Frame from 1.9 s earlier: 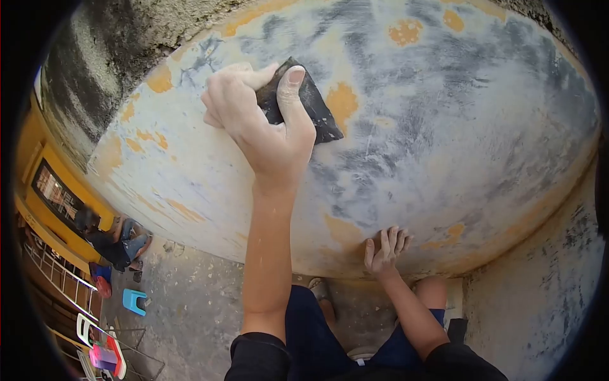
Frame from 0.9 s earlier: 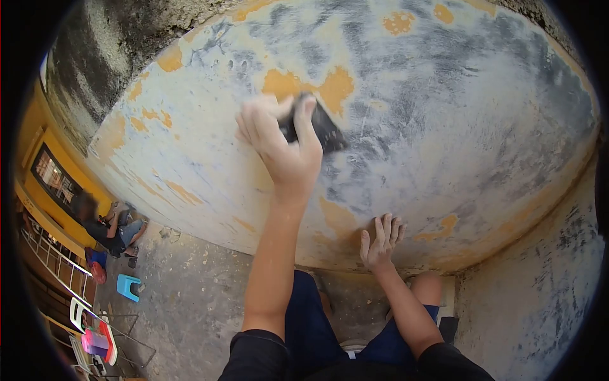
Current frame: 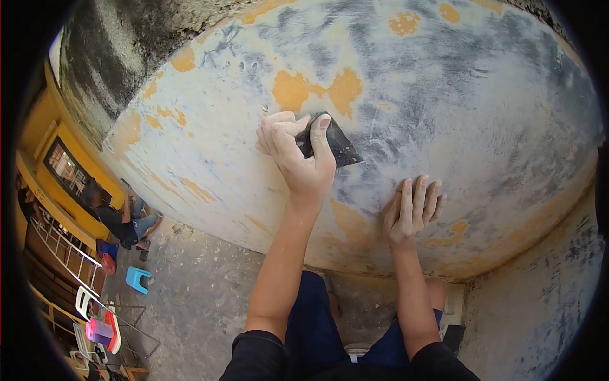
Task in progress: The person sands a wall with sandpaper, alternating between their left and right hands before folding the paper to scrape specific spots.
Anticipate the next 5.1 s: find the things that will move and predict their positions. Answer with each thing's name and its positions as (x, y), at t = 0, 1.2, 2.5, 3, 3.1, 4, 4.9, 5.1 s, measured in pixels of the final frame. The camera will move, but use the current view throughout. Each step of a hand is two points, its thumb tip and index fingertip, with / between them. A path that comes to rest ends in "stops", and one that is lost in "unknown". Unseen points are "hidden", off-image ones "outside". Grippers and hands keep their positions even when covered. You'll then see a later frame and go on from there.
folded black sandpaper: (327, 143) (318, 120) (336, 143) (326, 126) (318, 95) (321, 91) (314, 82) (332, 136)
left hand: (327, 113)/(310, 120) (315, 93)/(294, 104) (333, 110)/(316, 117) (328, 98)/(312, 103) (315, 61)/(295, 66) (318, 63)/(298, 72) (310, 53)/(292, 66) (325, 105)/(308, 115)

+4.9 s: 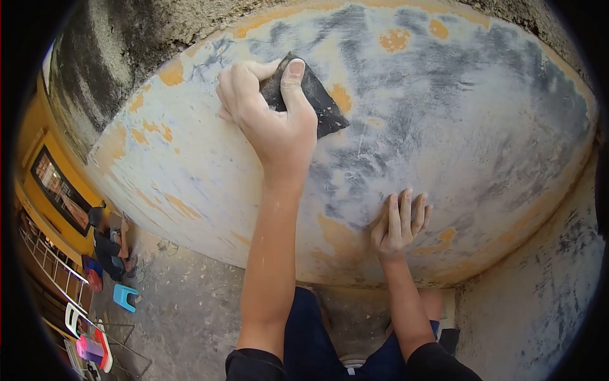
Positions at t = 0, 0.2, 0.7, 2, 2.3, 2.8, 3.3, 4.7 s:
folded black sandpaper: (304, 99) (321, 153) (311, 130) (313, 131) (321, 157) (331, 149) (317, 128) (307, 109)
left hand: (300, 69)/(282, 82) (314, 122)/(297, 131) (308, 101)/(290, 110) (311, 104)/(292, 108) (324, 133)/(308, 135) (326, 121)/(314, 126) (312, 94)/(294, 101) (300, 82)/(280, 94)
right hand: (392, 208)/(392, 194) (392, 209)/(392, 195) (398, 210)/(408, 189) (386, 149)/(409, 109) unknown

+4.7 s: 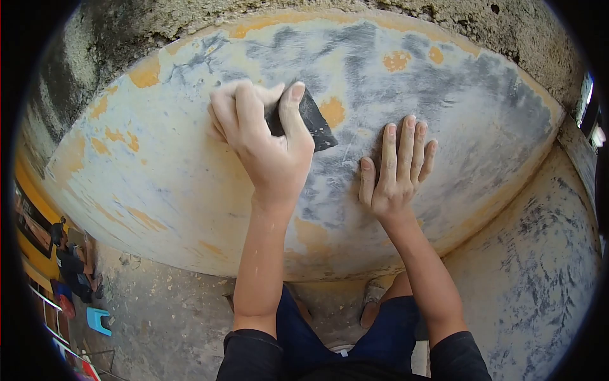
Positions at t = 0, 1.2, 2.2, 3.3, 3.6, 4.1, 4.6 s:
folded black sandpaper: (303, 120) (299, 109) (302, 132) (305, 144) (308, 150) (307, 125) (305, 124)
left hand: (295, 91)/(277, 104) (295, 75)/(280, 85) (294, 101)/(278, 117) (296, 115)/(283, 130) (305, 117)/(292, 128) (296, 94)/(281, 112) (295, 99)/(281, 114)

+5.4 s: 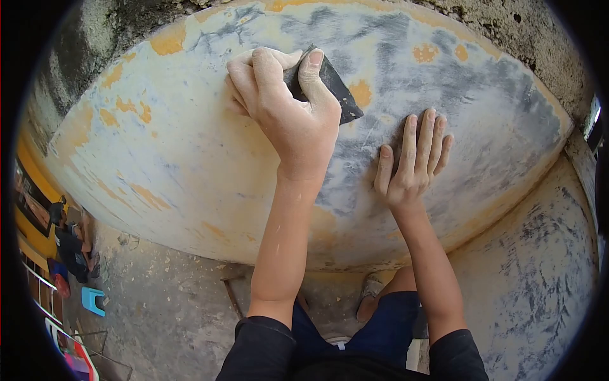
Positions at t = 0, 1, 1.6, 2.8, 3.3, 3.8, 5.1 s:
folded black sandpaper: (324, 90) (326, 125) (327, 118) (325, 143) (332, 220) (332, 237) (386, 207)
left hand: (315, 59)/(300, 74) (318, 98)/(306, 109) (319, 88)/(306, 99) (316, 113)/(305, 127) (323, 204)/(311, 215) (327, 217)/(319, 225) (332, 89)/(271, 62)

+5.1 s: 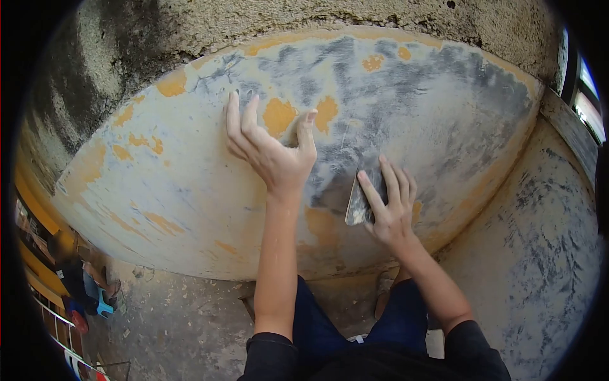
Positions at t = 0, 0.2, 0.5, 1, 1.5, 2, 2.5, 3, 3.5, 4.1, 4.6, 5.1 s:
folded black sandpaper: (371, 197) (373, 145) (357, 117) (371, 126) (370, 129) (371, 129) (356, 112) (359, 110) (374, 131) (358, 106) (370, 125) (374, 136)
left hand: (305, 108)/(255, 96) (303, 102)/(251, 84) (283, 103)/(250, 83) (270, 117)/(252, 90) (275, 118)/(254, 91) (278, 120)/(254, 90) (275, 132)/(250, 107) unknown
right hand: (360, 206)/(359, 173) (363, 155)/(353, 121) (351, 128)/(336, 96) (363, 135)/(346, 108) (358, 136)/(343, 108) (357, 134)/(343, 108) (344, 121)/(320, 94) (347, 122)/(323, 95) (361, 134)/(340, 112) (352, 117)/(326, 92) (356, 132)/(337, 108) (367, 143)/(343, 118)

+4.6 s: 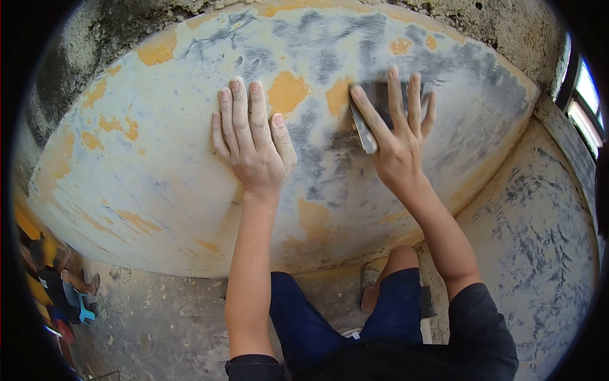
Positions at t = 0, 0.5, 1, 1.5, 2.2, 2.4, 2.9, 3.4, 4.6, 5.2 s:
folded black sandpaper: (387, 112) (388, 124) (378, 103) (370, 94) (374, 96) (387, 111) (391, 113) (374, 91) (366, 79) (400, 90)
right hand: (370, 119)/(353, 90) (378, 131)/(357, 102) (368, 110)/(345, 79) (368, 110)/(334, 79) (371, 111)/(344, 78) (374, 125)/(352, 96) (379, 122)/(356, 90) (373, 110)/(340, 76) (357, 110)/(320, 78) (393, 112)/(359, 86)

